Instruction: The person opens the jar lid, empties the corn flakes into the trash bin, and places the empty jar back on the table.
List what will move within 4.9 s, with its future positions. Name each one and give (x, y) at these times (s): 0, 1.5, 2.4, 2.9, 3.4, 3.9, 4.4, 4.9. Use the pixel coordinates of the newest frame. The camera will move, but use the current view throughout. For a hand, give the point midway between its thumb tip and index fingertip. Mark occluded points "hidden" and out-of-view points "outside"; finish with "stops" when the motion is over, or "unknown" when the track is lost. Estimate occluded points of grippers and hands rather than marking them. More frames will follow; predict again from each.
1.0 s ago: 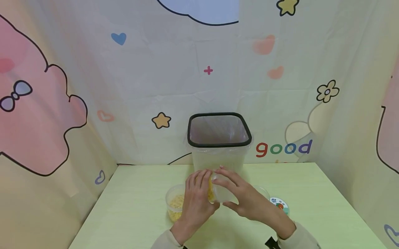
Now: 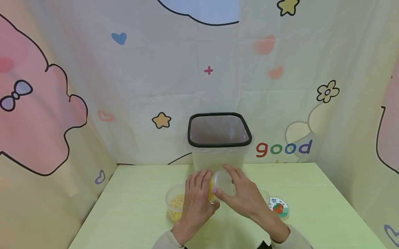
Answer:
right hand: (217, 173) (218, 190) (220, 174) (217, 181) (218, 189) (216, 181) (218, 174) (215, 182)

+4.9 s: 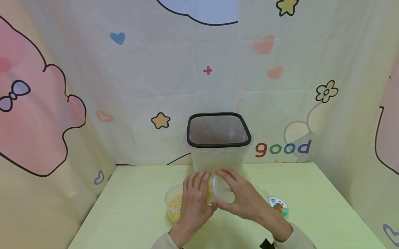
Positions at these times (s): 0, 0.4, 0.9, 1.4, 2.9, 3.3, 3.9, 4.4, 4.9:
small clear plastic jar: (203, 190) (203, 189) (203, 189) (204, 189) (202, 187) (196, 185) (192, 184) stops
clear round jar lid: (223, 188) (222, 188) (222, 186) (223, 185) (229, 188) (231, 190) (227, 203) (227, 213) (227, 215)
left hand: (214, 184) (213, 184) (214, 183) (214, 184) (208, 181) (201, 179) (196, 178) stops
right hand: (214, 182) (216, 189) (217, 176) (218, 175) (219, 184) (222, 186) (219, 197) (218, 210) (220, 212)

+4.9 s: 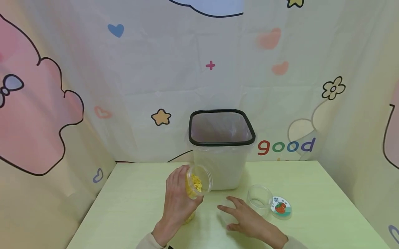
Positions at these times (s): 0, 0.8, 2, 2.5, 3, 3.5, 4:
small clear plastic jar: (193, 183) (193, 183) (191, 182) (193, 181) (192, 177) (193, 169) (192, 157)
left hand: (198, 178) (198, 178) (196, 177) (197, 176) (197, 172) (197, 165) (196, 153)
right hand: (222, 211) (222, 213) (217, 205) (222, 196) (225, 183) (227, 171) (234, 152)

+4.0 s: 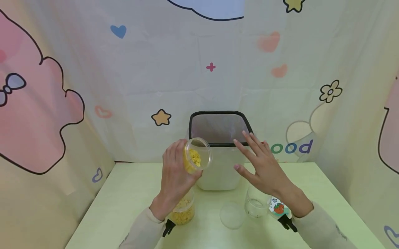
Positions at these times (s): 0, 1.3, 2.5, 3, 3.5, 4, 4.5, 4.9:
small clear plastic jar: (192, 157) (194, 135) (195, 126) (195, 123) (194, 117) (195, 113) (197, 112) (199, 111)
left hand: (197, 153) (199, 132) (199, 124) (200, 121) (200, 116) (200, 112) (203, 111) (206, 111)

